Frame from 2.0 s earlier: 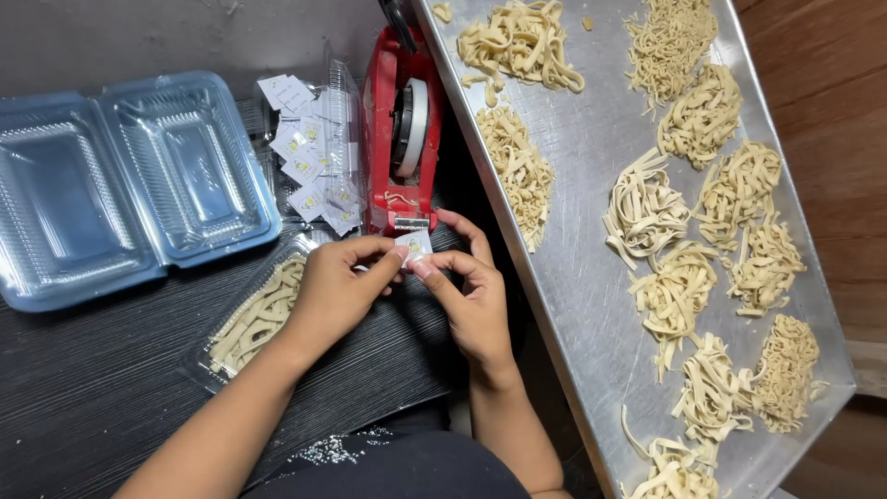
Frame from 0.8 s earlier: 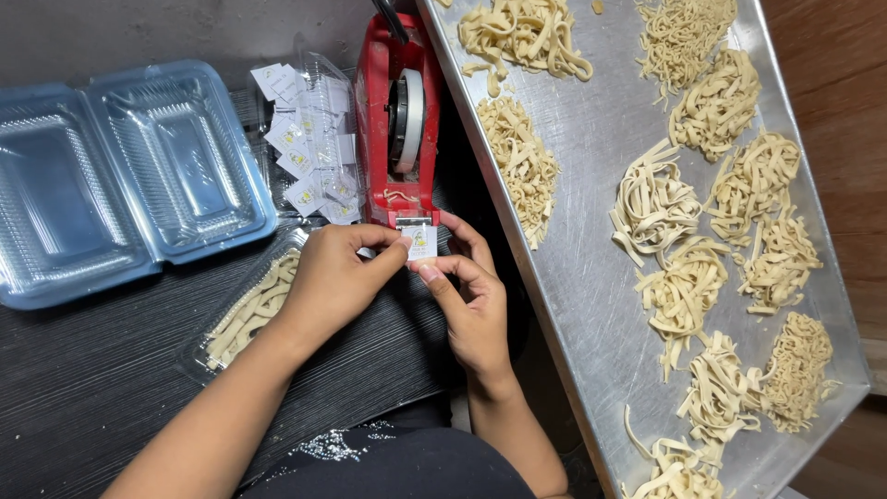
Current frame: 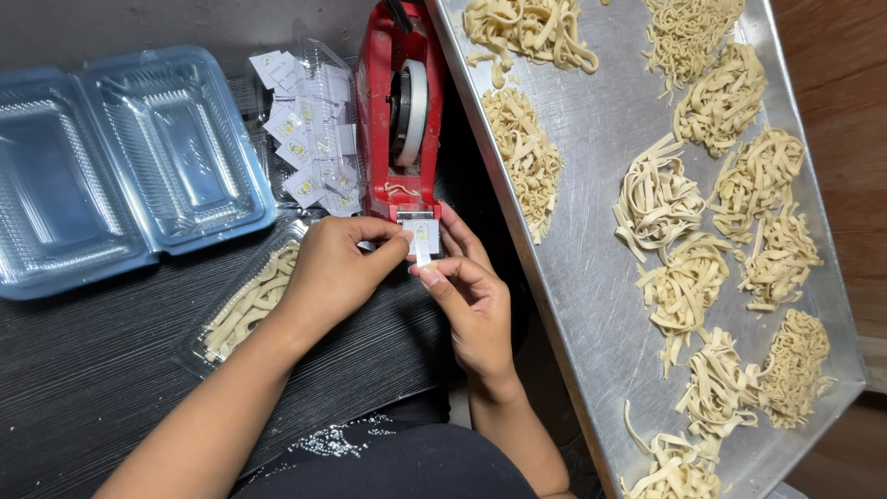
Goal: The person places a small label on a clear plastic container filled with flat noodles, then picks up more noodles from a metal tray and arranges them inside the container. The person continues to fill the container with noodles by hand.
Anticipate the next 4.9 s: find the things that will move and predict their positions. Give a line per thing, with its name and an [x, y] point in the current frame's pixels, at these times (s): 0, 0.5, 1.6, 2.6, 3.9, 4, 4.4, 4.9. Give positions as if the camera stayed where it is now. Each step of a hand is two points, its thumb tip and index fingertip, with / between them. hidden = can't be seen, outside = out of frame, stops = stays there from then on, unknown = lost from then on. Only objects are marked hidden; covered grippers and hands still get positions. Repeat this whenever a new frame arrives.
left hand: [406, 240]/[412, 236] [400, 242]/[406, 240] [397, 249]/[406, 243] [415, 249]/[423, 255] [412, 257]/[419, 254] [416, 255]/[421, 254] [414, 254]/[420, 255] [401, 258]/[399, 251]
right hand: [423, 271]/[415, 267] [418, 277]/[412, 270] [415, 281]/[406, 264] [418, 288]/[410, 266] [414, 279]/[408, 279] [422, 276]/[414, 278] [438, 248]/[432, 242] [414, 228]/[406, 231]

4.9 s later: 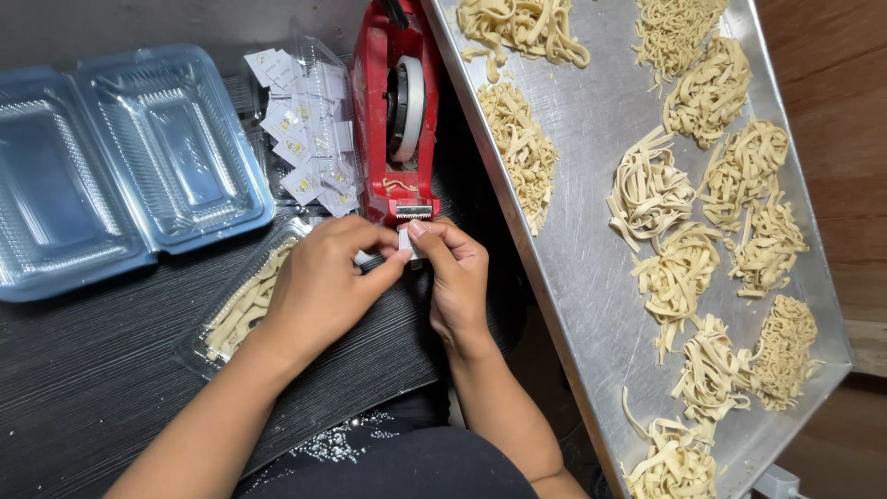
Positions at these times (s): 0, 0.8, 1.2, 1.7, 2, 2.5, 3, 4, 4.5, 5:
small white paper label: [412, 241] [405, 243] [405, 242] [351, 299] [298, 311] [287, 308] [275, 322] [269, 327] stops
closed clear container of flat noodles: [254, 298] [254, 298] [254, 298] [254, 298] [254, 298] [265, 310] [262, 327] stops
left hand: [401, 253]/[399, 247] [391, 223]/[401, 192] [380, 227]/[401, 193] [338, 305]/[336, 287] [283, 315]/[282, 308] [282, 369]/[225, 284] [269, 386]/[243, 293] [266, 383]/[244, 301] [266, 382]/[245, 305] [264, 378]/[256, 328]
right hand: [412, 224]/[405, 227] [410, 222]/[403, 235] [411, 219]/[406, 234] [356, 286]/[345, 276] [303, 307]/[301, 274] [299, 297]/[303, 294] [290, 310]/[289, 308] [280, 313]/[282, 310] stops

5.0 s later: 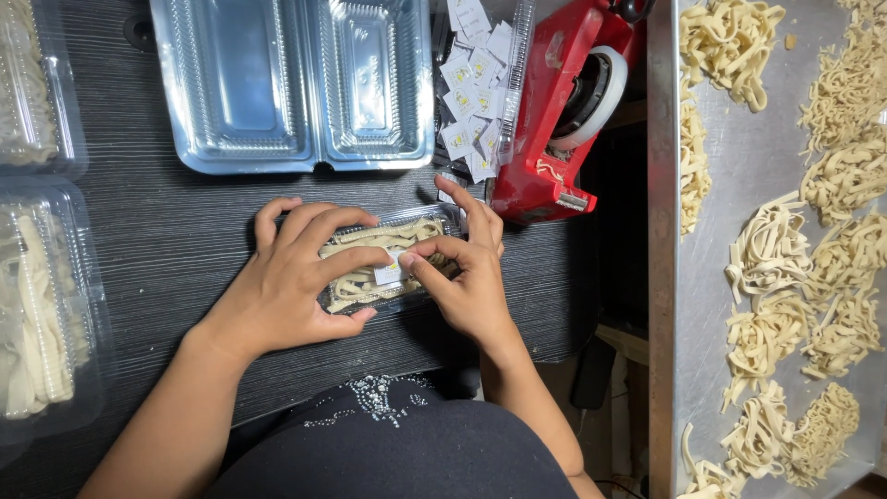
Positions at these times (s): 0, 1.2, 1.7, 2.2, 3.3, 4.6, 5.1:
left hand: [371, 313]/[385, 265] [400, 314]/[395, 289] [402, 318]/[390, 293] [403, 320]/[392, 292] [395, 291]/[396, 249] [372, 283]/[369, 257] [372, 280]/[367, 256]
right hand: [404, 257]/[404, 259] [404, 258]/[405, 258] [404, 259]/[406, 257] [404, 258]/[410, 260] [405, 255]/[414, 253] [383, 278]/[384, 250] [394, 281]/[395, 253]

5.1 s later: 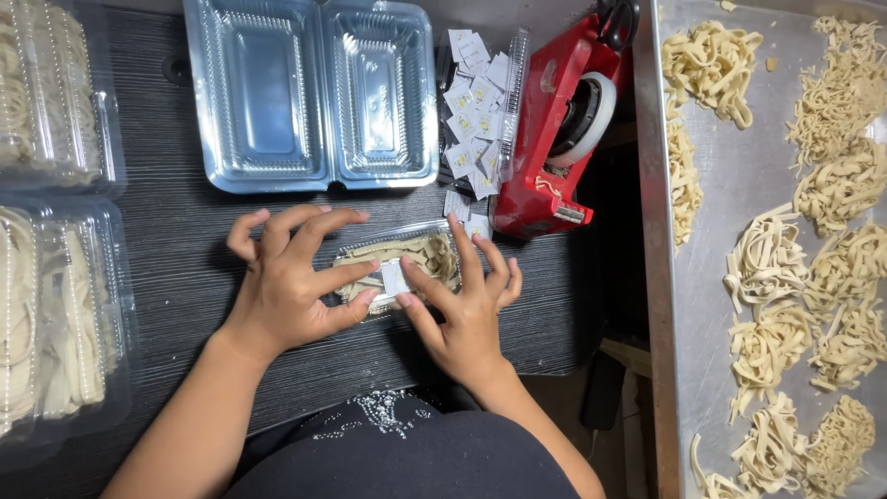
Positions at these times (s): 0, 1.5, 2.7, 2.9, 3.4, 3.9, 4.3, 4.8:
small white paper label: [395, 276] [403, 277] [403, 277] [403, 277] [402, 277] [411, 286] [410, 301] [352, 324]
closed clear container of flat noodles: [396, 272] [404, 273] [403, 274] [403, 273] [404, 275] [408, 281] [407, 295] [354, 319]
left hand: [380, 290]/[375, 268] [388, 335]/[389, 258] [387, 335]/[388, 256] [387, 335]/[389, 255] [386, 335]/[390, 255] [391, 332]/[397, 285] [405, 337]/[405, 308] [343, 383]/[303, 317]
right hand: [401, 292]/[402, 266] [406, 358]/[404, 300] [400, 351]/[402, 305] [406, 335]/[409, 295] [408, 331]/[406, 283] [439, 334]/[432, 308] [478, 300]/[486, 270] [444, 346]/[460, 272]

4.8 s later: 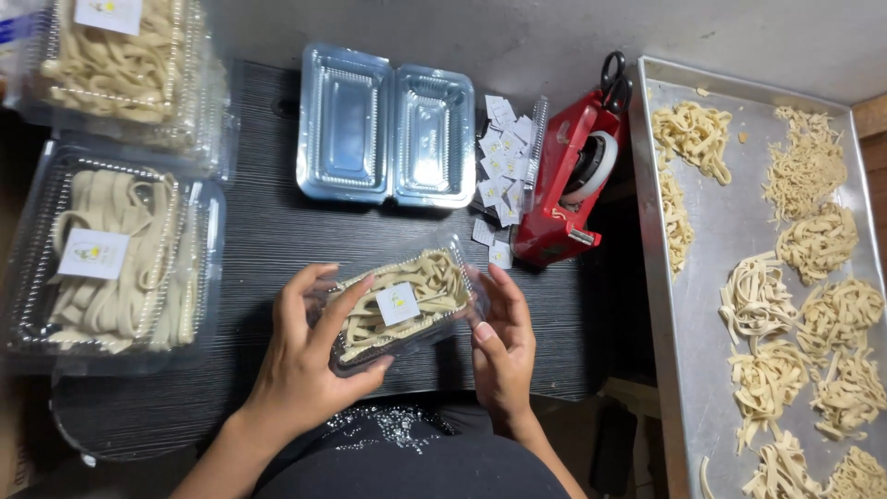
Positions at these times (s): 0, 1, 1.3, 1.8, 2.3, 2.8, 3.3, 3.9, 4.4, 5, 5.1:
small white paper label: [398, 304] [62, 258] hidden hidden hidden hidden hidden hidden hidden hidden hidden
closed clear container of flat noodles: [398, 302] [83, 242] hidden hidden hidden hidden hidden hidden hidden hidden hidden
open clear plastic clamshell container: [391, 129] [391, 129] [391, 129] [391, 129] [391, 129] [431, 100] [436, 119] [436, 124] [442, 122] [479, 103] [495, 130]
right hand: [476, 323]/[491, 269] [434, 244]/[456, 202] [547, 328]/[542, 310] [539, 314]/[534, 307] [483, 265]/[477, 254] [450, 241]/[469, 204] [492, 249]/[477, 204] [460, 232]/[454, 223] [452, 223]/[443, 231] [504, 223]/[488, 237] [531, 257]/[509, 266]

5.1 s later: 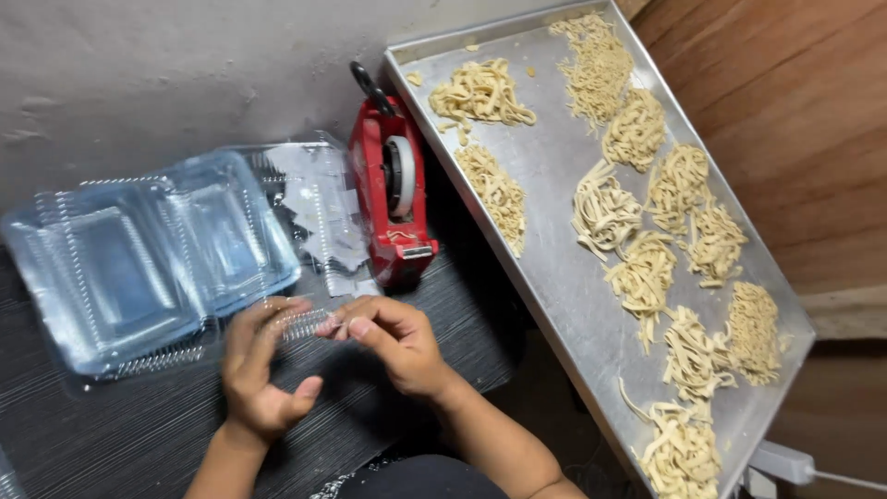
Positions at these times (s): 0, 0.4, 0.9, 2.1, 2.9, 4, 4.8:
open clear plastic clamshell container: [201, 256] [302, 292] [549, 218] [511, 121] [536, 150] [529, 148] [510, 133]
bundle of pale flat noodles: [606, 211] [606, 211] [606, 211] [681, 186] [863, 42] [630, 137] [600, 134]
small pinch of flat noodle strands: hidden hidden hidden hidden hidden [678, 184] [621, 235]
left hand: [317, 375]/[303, 312] [370, 349]/[352, 280] [599, 271]/[621, 244] [557, 138]/[563, 109] [577, 170]/[587, 147] [560, 158]/[560, 138] [532, 146]/[535, 124]
right hand: [355, 324]/[341, 340] [512, 410]/[448, 406] outside [644, 222]/[630, 192] [723, 138]/[727, 83] [691, 162]/[682, 121] [633, 248]/[615, 231]

